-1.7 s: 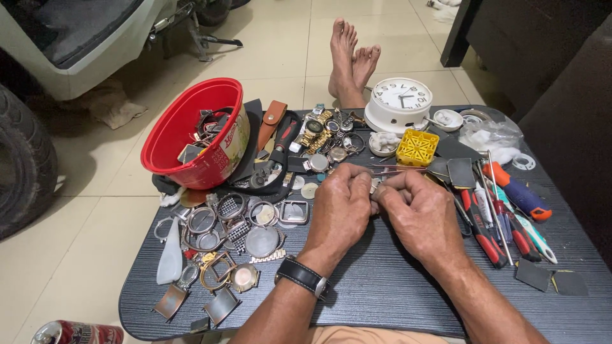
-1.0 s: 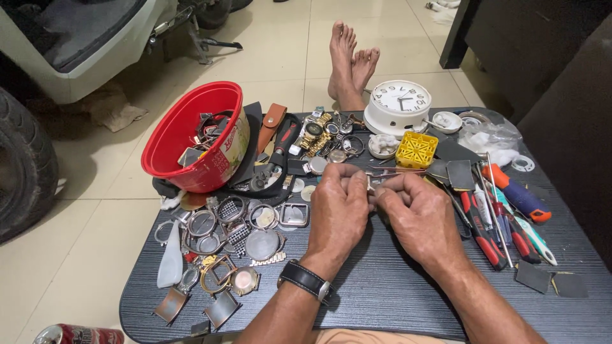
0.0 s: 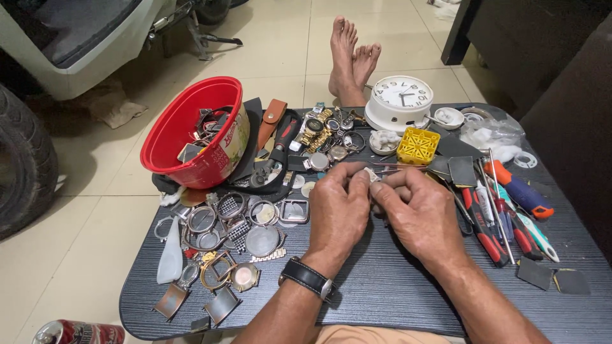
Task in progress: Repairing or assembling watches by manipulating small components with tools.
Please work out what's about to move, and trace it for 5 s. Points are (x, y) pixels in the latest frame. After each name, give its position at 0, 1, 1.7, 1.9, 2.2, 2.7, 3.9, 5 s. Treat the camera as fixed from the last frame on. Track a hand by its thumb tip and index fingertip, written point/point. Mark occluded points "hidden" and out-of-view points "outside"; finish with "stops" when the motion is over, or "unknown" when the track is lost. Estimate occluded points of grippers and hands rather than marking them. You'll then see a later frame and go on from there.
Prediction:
left hand: (359, 174)/(366, 167) (361, 177)/(368, 173) (360, 177)/(370, 172) (361, 178)/(371, 172) (363, 178)/(373, 174) (363, 178)/(375, 172) (365, 184)/(376, 170) (363, 183)/(380, 169)
right hand: (372, 190)/(375, 189) (378, 189)/(378, 187) (382, 190)/(382, 188) stops

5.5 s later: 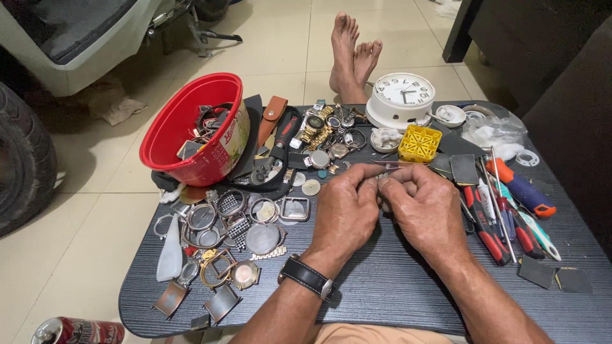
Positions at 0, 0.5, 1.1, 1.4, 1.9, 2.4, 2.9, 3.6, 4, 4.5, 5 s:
left hand: (369, 181)/(385, 171) (366, 181)/(379, 167) (369, 182)/(384, 169) (370, 183)/(386, 171) (366, 181)/(373, 161) (368, 185)/(379, 171) (367, 184)/(377, 169) (370, 183)/(380, 169) (372, 186)/(383, 173) (365, 178)/(372, 168) (370, 179)/(375, 167)

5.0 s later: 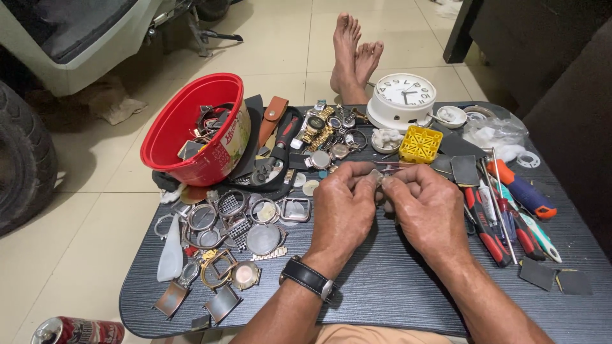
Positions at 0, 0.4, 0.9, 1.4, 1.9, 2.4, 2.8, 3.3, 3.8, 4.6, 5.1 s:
right hand: (383, 183)/(382, 183) (383, 190)/(382, 190) (383, 188)/(384, 189) (385, 192)/(385, 191) (385, 190)/(385, 191) (382, 194)/(382, 193) (386, 190)/(384, 190) (386, 191)/(385, 192) stops

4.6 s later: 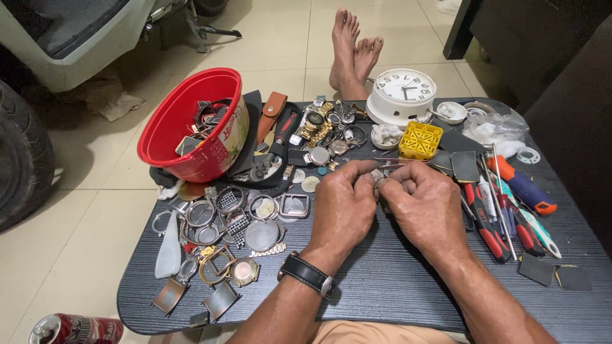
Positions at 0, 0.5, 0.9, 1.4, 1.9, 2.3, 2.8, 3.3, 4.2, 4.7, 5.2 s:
left hand: (362, 178)/(377, 165) (364, 177)/(378, 167) (368, 175)/(380, 166) (359, 174)/(365, 158) (361, 173)/(368, 169) (362, 173)/(369, 169) stops
right hand: (388, 188)/(385, 189) (389, 189)/(386, 189) (387, 186)/(385, 186) (380, 187)/(383, 180) (382, 186)/(382, 179) (385, 183)/(383, 179) (386, 182)/(382, 177) (389, 181)/(384, 176) (391, 176)/(388, 170) (383, 185)/(380, 182) (385, 182)/(381, 179)

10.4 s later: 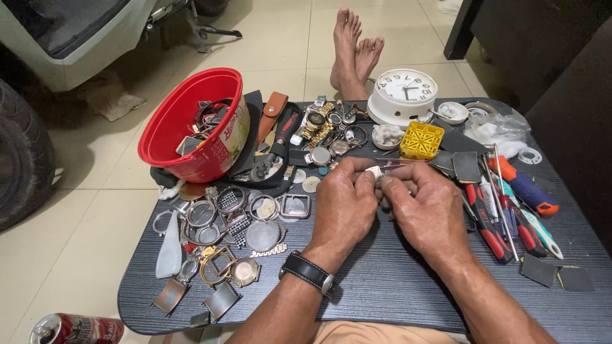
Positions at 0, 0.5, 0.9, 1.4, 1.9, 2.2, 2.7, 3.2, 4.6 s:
left hand: (367, 176)/(377, 167) (368, 177)/(375, 172) (362, 174)/(372, 165) (361, 165)/(365, 161) (362, 173)/(367, 160) (365, 174)/(371, 164) (366, 174)/(372, 165) (364, 174)/(372, 165) (365, 175)/(380, 166)

